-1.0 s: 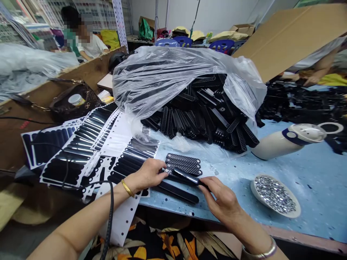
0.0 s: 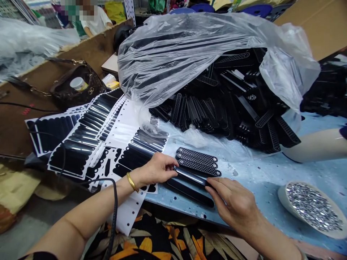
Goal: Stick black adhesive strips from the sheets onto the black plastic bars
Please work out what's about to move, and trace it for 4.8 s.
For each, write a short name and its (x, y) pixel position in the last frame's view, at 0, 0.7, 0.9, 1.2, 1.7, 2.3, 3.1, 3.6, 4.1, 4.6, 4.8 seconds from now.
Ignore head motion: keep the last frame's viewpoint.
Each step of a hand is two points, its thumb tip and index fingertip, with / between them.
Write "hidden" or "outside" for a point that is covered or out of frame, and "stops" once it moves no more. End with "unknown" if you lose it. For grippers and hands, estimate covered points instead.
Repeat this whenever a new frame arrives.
black adhesive strip: (191, 176) (191, 176) (191, 177) (190, 176) (190, 177) (192, 177) (193, 179) (194, 180) (198, 182) (192, 179) (191, 179)
black plastic bar: (191, 178) (191, 178) (191, 178) (190, 178) (190, 178) (191, 178) (193, 180) (194, 181) (197, 183) (192, 180) (191, 180)
left hand: (176, 174)/(180, 170) (177, 174)/(179, 170) (177, 174)/(179, 171) (174, 168)/(179, 168) (178, 165)/(178, 171) (178, 170)/(179, 172) (181, 170)/(180, 174) (181, 170)/(181, 175) (181, 170)/(181, 174) (183, 172)/(183, 177) (184, 172)/(182, 177)
right hand: (210, 184)/(204, 182) (208, 184)/(203, 182) (208, 184)/(203, 182) (208, 184)/(203, 182) (209, 184)/(203, 183) (209, 184)/(203, 184) (208, 186)/(201, 183) (210, 188)/(201, 181) (231, 191)/(225, 190) (205, 178)/(206, 184) (198, 176)/(200, 185)

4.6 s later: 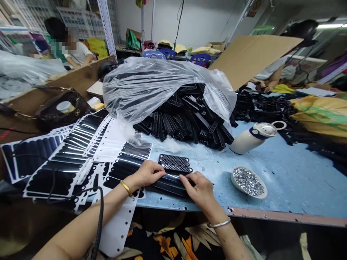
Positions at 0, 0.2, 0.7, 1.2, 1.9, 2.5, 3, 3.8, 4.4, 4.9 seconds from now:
black adhesive strip: (172, 178) (171, 177) (172, 184) (168, 179) (164, 175) (163, 177) (169, 179) (176, 182) stops
black plastic bar: (172, 178) (171, 178) (172, 185) (168, 180) (164, 176) (164, 178) (169, 179) (176, 183) stops
white sheet of black adhesive strips: (124, 178) (124, 178) (124, 178) (124, 178) (124, 178) (124, 178) (124, 178) (128, 187) (124, 186) (124, 177)
left hand: (164, 173)/(165, 178) (165, 173)/(165, 178) (102, 170)/(101, 175) (150, 182)/(151, 179) (161, 178)/(164, 177) (160, 178)/(163, 177) (158, 179)/(165, 176) (113, 201)/(117, 186) (99, 211)/(103, 208) (109, 212)/(109, 213)
right hand: (181, 174)/(184, 181) (175, 173)/(180, 183) (163, 192)/(158, 191) (169, 171)/(167, 177) (165, 175)/(166, 183) (165, 174)/(165, 182) (175, 173)/(169, 173) (132, 213)/(124, 203) (131, 210)/(122, 206) (104, 211)/(110, 213)

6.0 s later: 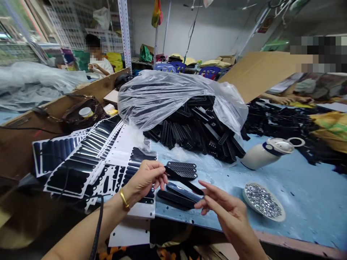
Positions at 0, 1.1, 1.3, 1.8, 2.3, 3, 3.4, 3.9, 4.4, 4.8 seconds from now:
black adhesive strip: (183, 191) (193, 199) (185, 196) (178, 193) stops
black plastic bar: (183, 192) (193, 199) (185, 197) (178, 193) stops
black plastic bar: (183, 176) (183, 176) (183, 176) (183, 183) stops
black adhesive strip: (184, 181) (206, 180) (193, 174) (185, 185) (183, 184) (182, 185) (181, 185) stops
left hand: (170, 167)/(164, 176) (185, 200)/(183, 203) (177, 192)/(177, 195) (168, 180)/(170, 176) (168, 177)/(172, 175) (169, 178)/(171, 175) (168, 171)/(170, 177) stops
right hand: (206, 194)/(200, 184) (218, 190)/(216, 187) (206, 181)/(203, 179) (201, 184)/(196, 183) (197, 183)/(192, 180) (194, 183)/(189, 181) (194, 182)/(189, 182) (194, 182)/(190, 182) (194, 184)/(190, 182) (195, 186)/(190, 182)

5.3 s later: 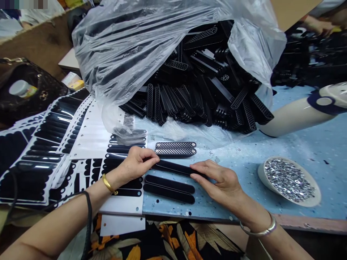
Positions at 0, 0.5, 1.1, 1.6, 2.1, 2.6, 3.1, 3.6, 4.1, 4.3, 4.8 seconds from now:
black plastic bar: (174, 168) (176, 169) (173, 168) (175, 169) (175, 169) (166, 168) (162, 165) (178, 176) (192, 177) stops
black adhesive strip: (174, 168) (176, 168) (173, 168) (175, 168) (175, 168) (167, 167) (162, 164) (178, 174) (192, 176) stops
left hand: (158, 159)/(157, 165) (158, 158)/(157, 165) (157, 159)/(157, 165) (157, 159)/(156, 165) (157, 160)/(158, 166) (157, 160)/(158, 165) (157, 163)/(160, 165) (162, 165)/(166, 165) (187, 179)/(181, 179) (187, 179)/(182, 178) (188, 168)/(181, 174)
right hand: (193, 173)/(187, 168) (202, 173)/(202, 169) (189, 165)/(196, 175) (199, 170)/(198, 175) (192, 163)/(193, 167) (176, 157)/(184, 171) (164, 159)/(171, 167) (223, 177)/(217, 177) (202, 178)/(195, 175) (199, 173)/(196, 175) (197, 169)/(197, 180)

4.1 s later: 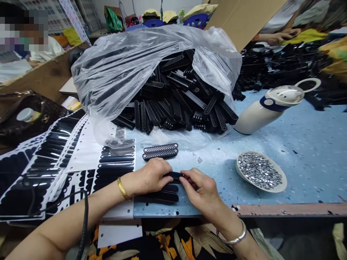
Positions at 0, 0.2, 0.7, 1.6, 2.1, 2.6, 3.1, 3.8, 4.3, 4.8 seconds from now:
black plastic bar: (175, 176) (173, 177) (175, 177) (162, 170) stops
black adhesive strip: (175, 176) (173, 176) (175, 176) (161, 169) stops
black adhesive strip: hidden hidden hidden hidden (92, 227) (92, 227) (95, 228) (90, 231) (120, 204) (150, 178)
white sheet of black adhesive strips: (115, 174) (115, 174) (115, 174) (124, 183) (116, 190) (120, 190) (122, 188) (123, 184) (97, 171) (102, 158)
left hand: (171, 179)/(166, 180) (171, 179)/(168, 179) (173, 170)/(167, 176) (90, 222)/(95, 224) (72, 226)/(82, 229) (77, 231)/(85, 227) (72, 235)/(78, 239) (74, 238)/(77, 246) (43, 191)/(42, 200) (60, 154)/(55, 163)
right hand: (182, 176)/(177, 175) (181, 172)/(179, 175) (179, 169)/(181, 180) (115, 224)/(102, 220) (102, 241)/(85, 248) (96, 255)/(85, 253) (84, 240)/(94, 235) (81, 236)/(83, 240) unknown

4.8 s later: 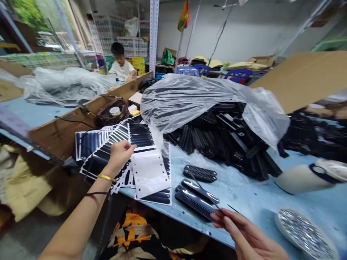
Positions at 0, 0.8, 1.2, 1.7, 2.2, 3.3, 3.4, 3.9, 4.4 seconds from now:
black plastic bar: (200, 191) (200, 191) (200, 191) (209, 205) (197, 197) stops
black adhesive strip: (200, 190) (200, 190) (200, 190) (209, 205) (197, 197) stops
black plastic bar: (200, 176) (200, 176) (200, 176) (200, 176) (200, 182) (200, 184) stops
black adhesive strip: (204, 191) (211, 197) (227, 192) (229, 180) (212, 178) (200, 183) stops
left hand: (138, 146)/(134, 151) (196, 182)/(190, 184) (200, 182)/(197, 183) (206, 204)/(207, 209) (186, 179)/(188, 175) (185, 180)/(189, 178) stops
right hand: (223, 221)/(222, 212) (224, 208)/(218, 202) (244, 208)/(237, 205) (235, 191)/(231, 192) (218, 184)/(215, 184) (216, 191)/(210, 190) (213, 190)/(208, 190) (211, 189)/(208, 190) (210, 188)/(208, 192)

